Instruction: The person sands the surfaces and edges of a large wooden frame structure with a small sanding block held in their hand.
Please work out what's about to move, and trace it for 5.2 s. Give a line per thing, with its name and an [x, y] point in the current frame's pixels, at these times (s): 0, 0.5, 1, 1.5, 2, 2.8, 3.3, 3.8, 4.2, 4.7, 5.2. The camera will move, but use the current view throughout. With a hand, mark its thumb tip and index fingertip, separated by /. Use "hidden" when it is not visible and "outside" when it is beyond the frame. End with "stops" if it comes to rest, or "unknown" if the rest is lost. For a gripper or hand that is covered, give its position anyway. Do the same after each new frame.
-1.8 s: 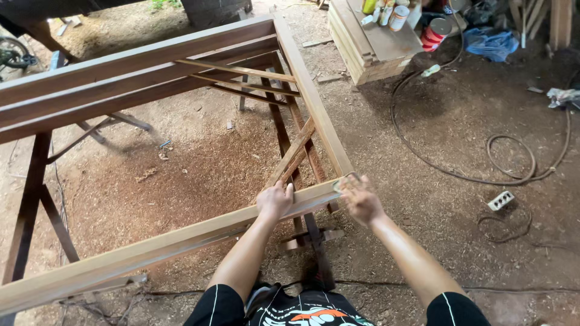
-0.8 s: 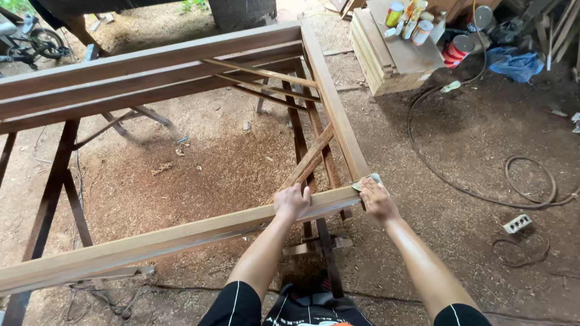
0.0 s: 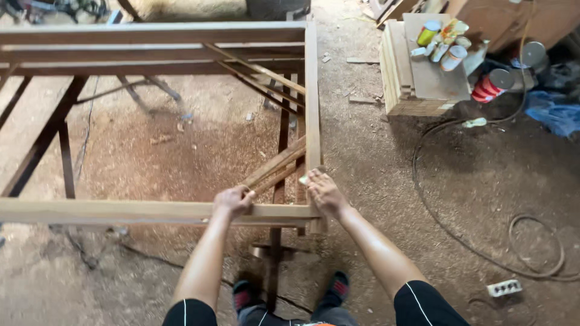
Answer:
small pale sanding block: [309, 178] [307, 185] [305, 182] [302, 182] [305, 175] [317, 163] [305, 157] [303, 148] [295, 152] [292, 143] [286, 123]
left hand: [256, 193]/[248, 195] [244, 199]/[242, 201] [241, 188]/[239, 189] [238, 193]/[236, 193] [242, 189]/[239, 189] [286, 194]/[285, 193] [322, 186]/[294, 185] [317, 187]/[298, 187] [313, 189]/[293, 188] [306, 176]/[284, 176] [301, 144]/[285, 147]
right hand: [308, 185]/[303, 181] [309, 196]/[302, 190] [304, 192]/[294, 189] [306, 191]/[297, 187] [310, 181]/[300, 177] [326, 162]/[314, 169] [310, 159]/[301, 161] [312, 151]/[300, 151] [303, 157]/[292, 156] [300, 148]/[290, 147] [294, 129]/[284, 130]

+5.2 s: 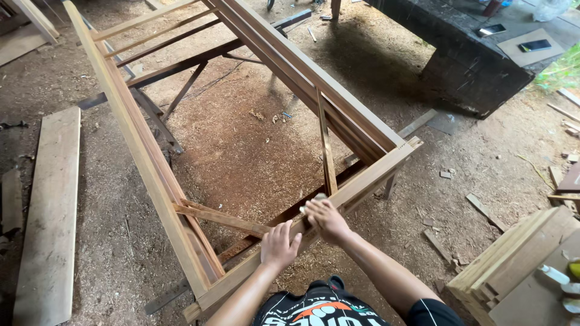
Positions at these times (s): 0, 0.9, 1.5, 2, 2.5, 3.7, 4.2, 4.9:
small pale sanding block: [312, 205] [373, 173] [371, 172] [374, 168] [395, 171] [429, 140] [437, 142] [456, 132]
left hand: [299, 234]/[290, 220] [308, 226]/[297, 218] [308, 226]/[297, 218] [312, 223]/[301, 215] [343, 210]/[326, 201] [390, 175]/[372, 172] [391, 175]/[376, 184] [414, 154]/[399, 150]
right hand: [310, 217]/[306, 208] [361, 182]/[356, 174] [363, 179]/[358, 173] [369, 176]/[362, 170] [397, 179]/[388, 172] [420, 151]/[412, 142] [426, 151]/[421, 140] [462, 133]/[458, 143]

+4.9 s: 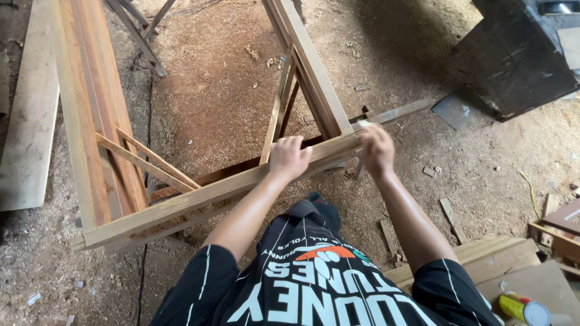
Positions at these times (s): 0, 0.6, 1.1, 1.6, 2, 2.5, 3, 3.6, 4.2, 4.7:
small pale sanding block: [366, 128] [343, 104] [338, 95] [341, 87] [346, 102] [347, 106] [349, 98] [339, 87] [330, 85] [318, 64]
left hand: [309, 146]/[300, 137] [324, 140]/[314, 141] [332, 152]/[319, 152] [336, 147]/[322, 149] [347, 142]/[338, 137] [355, 133]/[336, 126] [355, 122]/[332, 122] [353, 129]/[334, 124] [354, 125]/[332, 123] [348, 114]/[334, 122]
right hand: [371, 131]/[367, 141] [335, 118]/[334, 109] [329, 109]/[326, 98] [335, 102]/[329, 97] [346, 118]/[337, 114] [354, 125]/[339, 118] [358, 113]/[345, 114] [339, 104]/[331, 101] [330, 102]/[322, 100] [324, 82]/[315, 83]

